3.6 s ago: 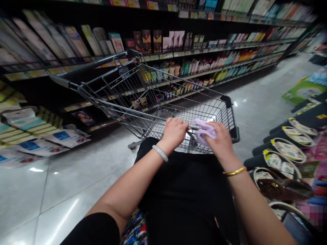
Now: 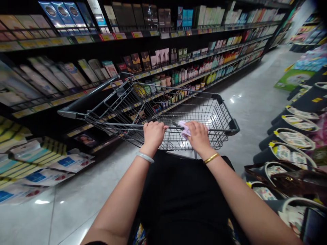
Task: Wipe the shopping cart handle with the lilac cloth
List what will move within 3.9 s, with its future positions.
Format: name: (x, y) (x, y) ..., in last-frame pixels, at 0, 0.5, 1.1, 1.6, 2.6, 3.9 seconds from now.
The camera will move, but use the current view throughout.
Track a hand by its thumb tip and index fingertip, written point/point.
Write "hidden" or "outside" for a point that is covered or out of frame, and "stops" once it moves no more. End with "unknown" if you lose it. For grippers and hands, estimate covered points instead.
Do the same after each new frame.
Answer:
lilac cloth: (185, 129) (177, 127) (184, 124) (180, 132) (189, 138) (191, 124)
left hand: (167, 126)/(163, 130) (172, 126)/(167, 129) stops
right hand: (187, 134)/(185, 125) (181, 131)/(179, 123) (187, 131)/(186, 125) (180, 138)/(175, 135) (195, 136)/(191, 133) (200, 130)/(195, 124)

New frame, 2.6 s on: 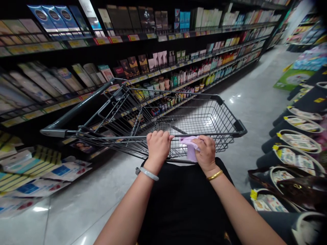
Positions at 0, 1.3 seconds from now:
lilac cloth: (191, 146) (192, 132)
right hand: (197, 144)/(192, 141) (201, 138)/(196, 132)

